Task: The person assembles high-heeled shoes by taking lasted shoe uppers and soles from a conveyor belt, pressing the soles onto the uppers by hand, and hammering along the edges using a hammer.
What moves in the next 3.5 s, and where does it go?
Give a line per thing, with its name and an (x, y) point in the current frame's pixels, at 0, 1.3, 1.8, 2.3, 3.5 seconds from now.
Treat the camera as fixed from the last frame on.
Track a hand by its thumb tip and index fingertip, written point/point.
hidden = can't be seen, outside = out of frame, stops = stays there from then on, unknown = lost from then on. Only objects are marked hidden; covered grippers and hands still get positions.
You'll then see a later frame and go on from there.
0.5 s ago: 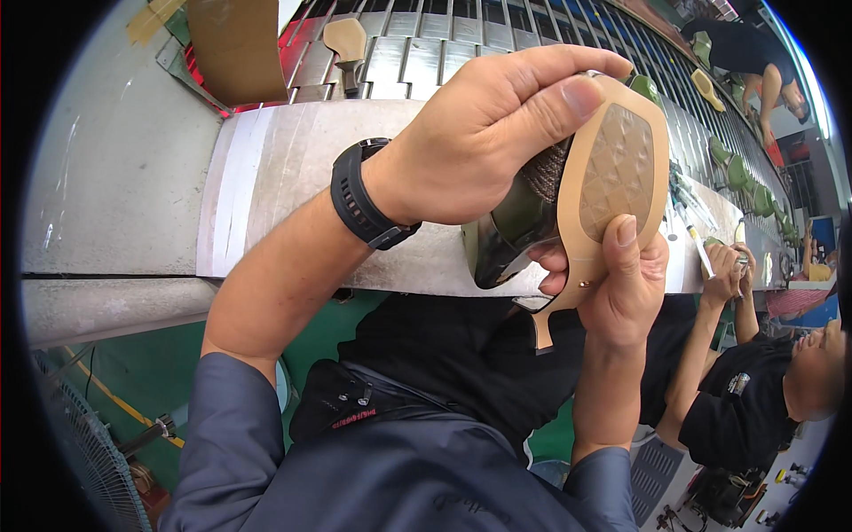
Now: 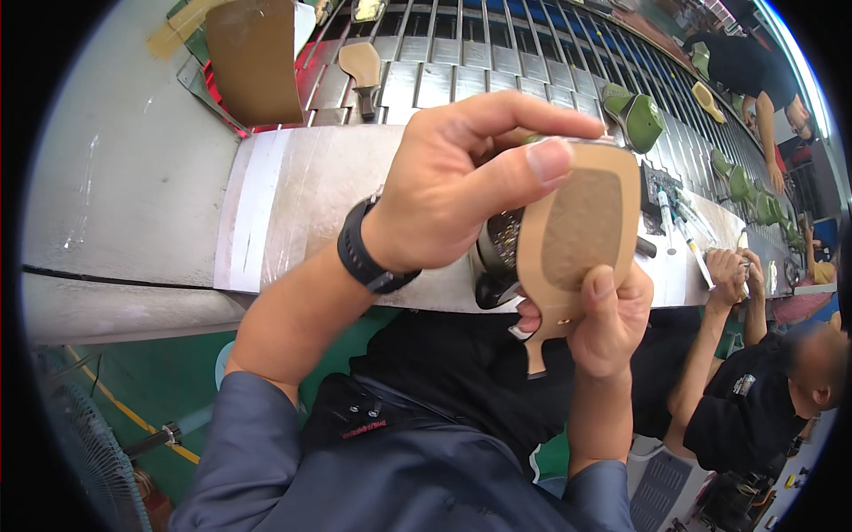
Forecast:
high-heeled shoe with tan sole on green last: (556, 237) (420, 284) (478, 233) (477, 242) (420, 258)
left hand: (557, 158)/(584, 123) (382, 248)/(354, 222) (441, 282)/(449, 237) (501, 224)/(486, 183) (391, 146)/(461, 202)
right hand: (598, 254)/(551, 251) (428, 323)/(462, 329) (487, 285)/(506, 276) (538, 276)/(547, 267) (466, 277)/(448, 238)

